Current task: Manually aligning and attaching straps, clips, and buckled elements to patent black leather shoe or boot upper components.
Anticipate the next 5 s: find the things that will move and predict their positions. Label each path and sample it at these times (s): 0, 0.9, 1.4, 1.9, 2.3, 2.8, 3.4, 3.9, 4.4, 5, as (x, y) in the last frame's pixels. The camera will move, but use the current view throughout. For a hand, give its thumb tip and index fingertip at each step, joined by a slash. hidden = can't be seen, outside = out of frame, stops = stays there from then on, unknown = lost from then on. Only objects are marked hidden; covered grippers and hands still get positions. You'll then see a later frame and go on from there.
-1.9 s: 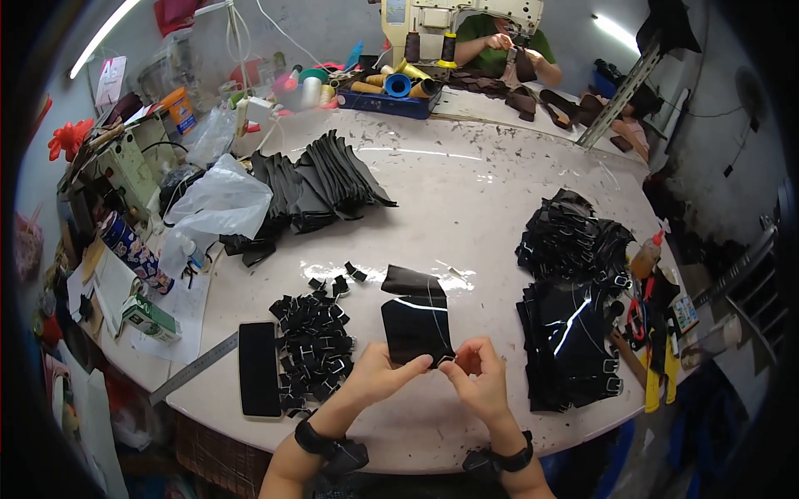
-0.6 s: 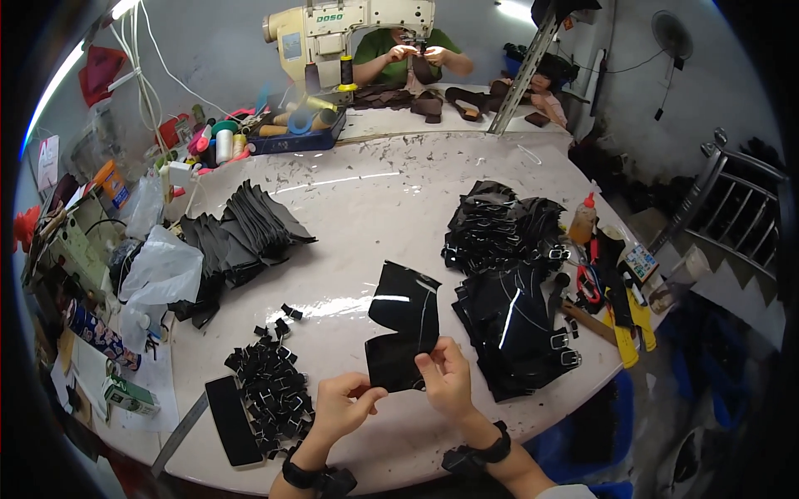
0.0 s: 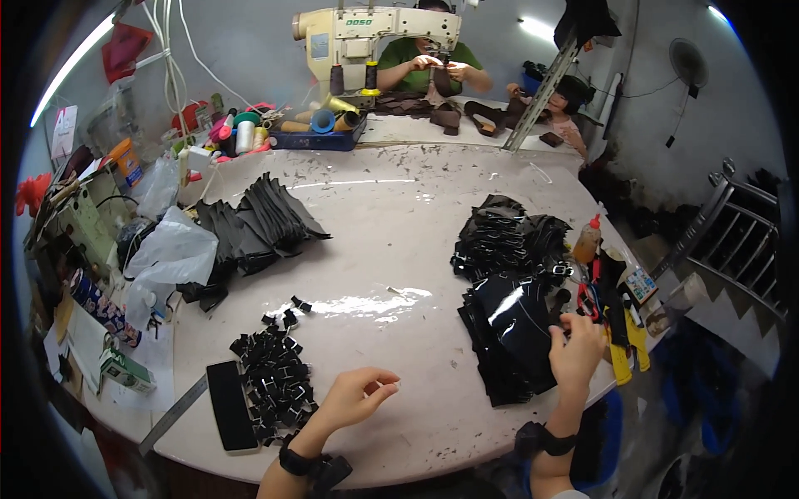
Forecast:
fanned stack of black leather uppers: (282, 213) (282, 213) (282, 213) (287, 209) (322, 213) (402, 310) (406, 325) (375, 334) (366, 357) (368, 357)
left hand: (394, 387)/(395, 379) (327, 327)/(321, 286) (279, 269)/(319, 223) (280, 245)/(308, 224) (306, 257)/(322, 253) (391, 394)/(424, 389) (388, 359)/(359, 309) (374, 377)/(350, 322) (357, 370)/(348, 338) (242, 273)/(277, 253)
right hand: (550, 330)/(562, 322) (380, 373)/(382, 361) (380, 383)/(385, 376) (377, 387)/(381, 380) (386, 363)/(394, 354) (430, 319)/(421, 312) (425, 320)/(418, 311) (400, 354)/(384, 324) (403, 344)/(412, 364) (406, 344)/(417, 362)

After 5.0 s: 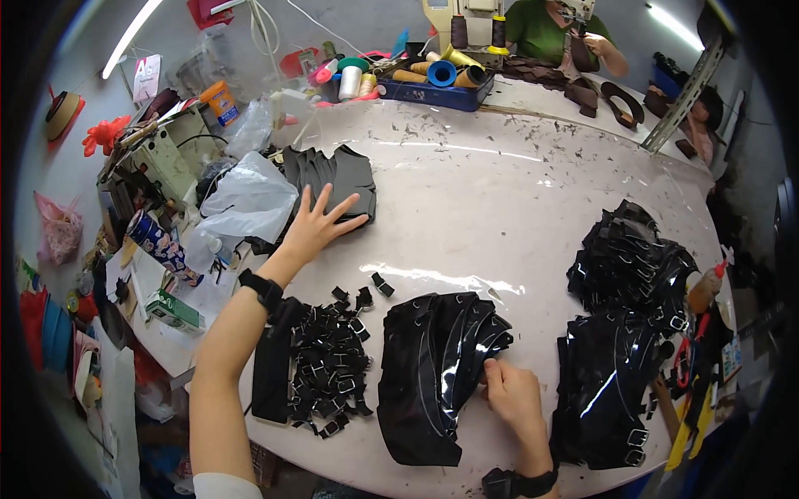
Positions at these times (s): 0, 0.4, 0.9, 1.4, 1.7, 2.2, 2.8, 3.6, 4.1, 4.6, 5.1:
thick stack of black leather uppers: (332, 183) (333, 183) (358, 156) (461, 197) (461, 231) (454, 221) stops
loose stack of black leather uppers: (262, 243) (262, 243) (262, 243) (262, 243) (262, 243) (262, 243) (294, 207) (470, 311) (477, 386) (461, 395) (411, 416)
translucent white plastic bag: (247, 202) (247, 202) (247, 202) (247, 202) (247, 202) (213, 189) (264, 227) stops
glossy black patent leather upper: hidden hidden hidden hidden hidden hidden hidden hidden (446, 429) (444, 429) (414, 445)
left hand: (322, 230)/(365, 216) (316, 219)/(357, 206) (343, 182)/(302, 124) (394, 193)/(399, 195) (397, 230)/(385, 254) (246, 211)/(236, 206) (286, 224)/(263, 226) (352, 387)/(367, 384) (428, 483)/(453, 470) (443, 464)/(461, 431) (417, 475)/(410, 433)
right hand: (486, 360)/(490, 382) (484, 361)/(489, 381) (484, 362)/(490, 378) (480, 362)/(487, 379) (482, 363)/(489, 381) (485, 362)/(491, 381) (487, 362)/(490, 380) (480, 367)/(484, 373) (490, 379)/(493, 366) (515, 363)/(515, 340) (519, 356)/(510, 343)

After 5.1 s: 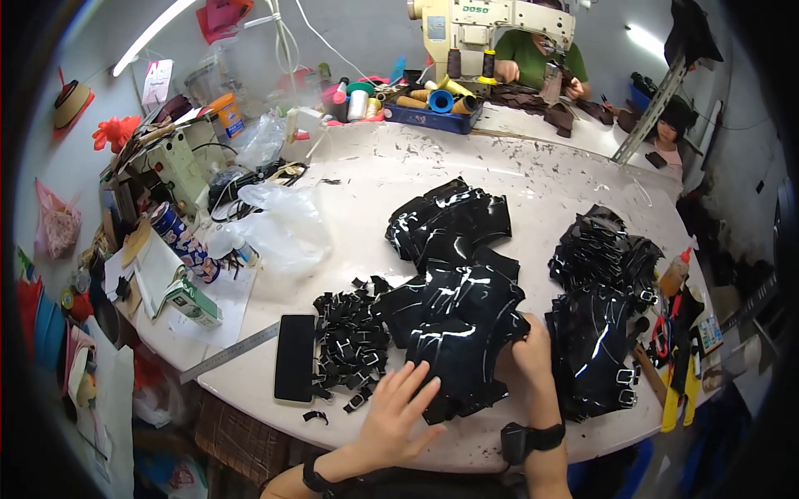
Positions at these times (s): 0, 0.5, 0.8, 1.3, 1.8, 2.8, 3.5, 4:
loose stack of black leather uppers: (456, 331) (447, 316) stops
small black strap with metal buckle: hidden hidden (357, 380) (406, 370) (482, 352) (473, 363) stops
left hand: (443, 429)/(438, 382) (370, 411)/(363, 379) (359, 389)/(357, 374) (396, 378)/(394, 362) (467, 354)/(471, 346) (463, 367)/(469, 327) (464, 370)/(474, 339) (466, 366)/(479, 356)
right hand: (515, 330)/(507, 320) (534, 315)/(533, 305) (528, 317)/(528, 311) (534, 320)/(531, 316) (493, 356)/(494, 343) (466, 378)/(471, 354) (465, 382)/(478, 359) (472, 378)/(475, 364)

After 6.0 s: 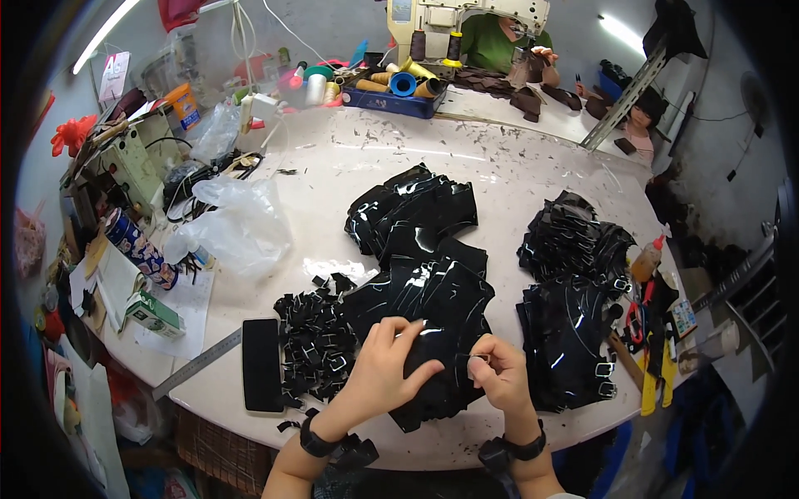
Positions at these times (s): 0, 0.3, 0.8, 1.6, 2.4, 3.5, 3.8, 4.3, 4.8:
small black strap with metal buckle: (476, 361) (477, 363) (463, 365) (456, 366) (456, 365) (449, 364) (450, 364) (456, 373) (458, 369)
glossy black patent leather upper: (431, 347) (433, 345) (410, 320) (405, 316) (407, 319) (407, 306) (416, 344) (407, 340) (403, 320)
left hand: (435, 365)/(423, 324) (428, 352)/(422, 327) (394, 326)/(374, 317) (436, 367)/(432, 346) (435, 369)/(431, 349) (420, 369)/(427, 355) (425, 379)/(434, 357) (430, 380)/(439, 364) (435, 373)/(441, 353)
right hand: (470, 363)/(474, 364) (466, 366)/(470, 368) (459, 375)/(461, 371) (455, 366)/(457, 361) (452, 365)/(458, 358) (441, 373)/(447, 352) (442, 373)/(441, 358) (443, 377)/(452, 367) (443, 378)/(443, 368)

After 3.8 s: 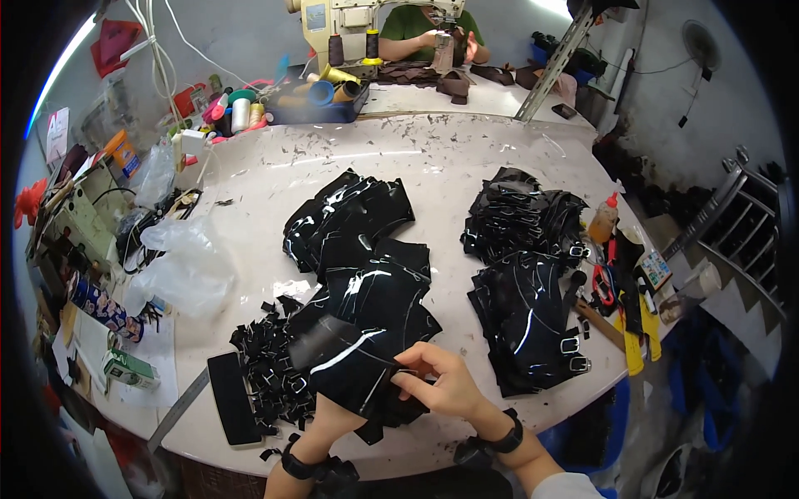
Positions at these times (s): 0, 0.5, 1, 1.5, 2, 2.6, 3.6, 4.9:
small black strap with metal buckle: (401, 368) (409, 376) (410, 373) (404, 369) (406, 373) (455, 383) (570, 346) hidden
glossy black patent leather upper: (350, 358) (347, 354) (340, 335) (348, 342) (351, 340) (404, 313) (527, 311) hidden
stack of buckled black leather uppers: (526, 326) (526, 326) (526, 326) (526, 326) (526, 326) (526, 326) (522, 325) (568, 222)
left hand: (382, 387)/(384, 364) (388, 386)/(392, 370) (388, 380)/(389, 359) (381, 373)/(379, 350) (384, 374)/(385, 361) (399, 391)/(390, 359) (398, 377)/(401, 368) (399, 383)/(403, 371)
right hand: (395, 379)/(391, 364) (397, 383)/(403, 371) (397, 383)/(394, 373) (399, 374)/(409, 359) (411, 369)/(414, 364) (432, 373)/(447, 361) (529, 323)/(518, 334) (578, 194)/(587, 211)

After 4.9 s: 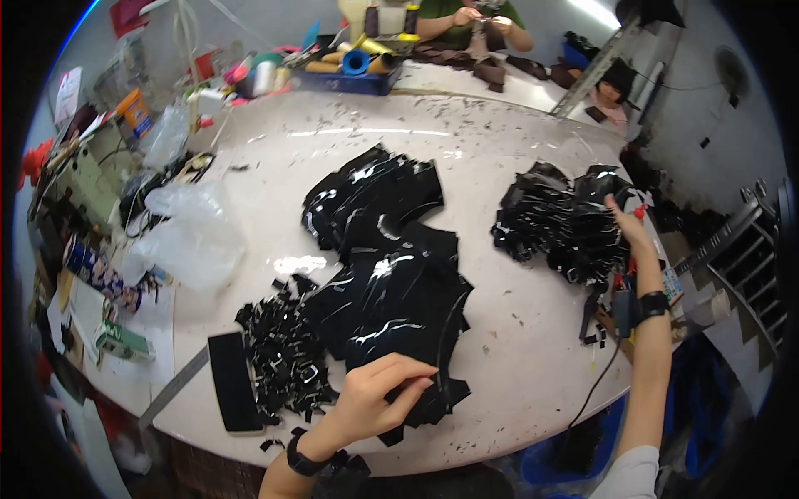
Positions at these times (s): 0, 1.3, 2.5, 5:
stack of buckled black leather uppers: (594, 228) (579, 236) stops
left hand: (427, 381)/(432, 369) outside (387, 418)/(415, 416) outside

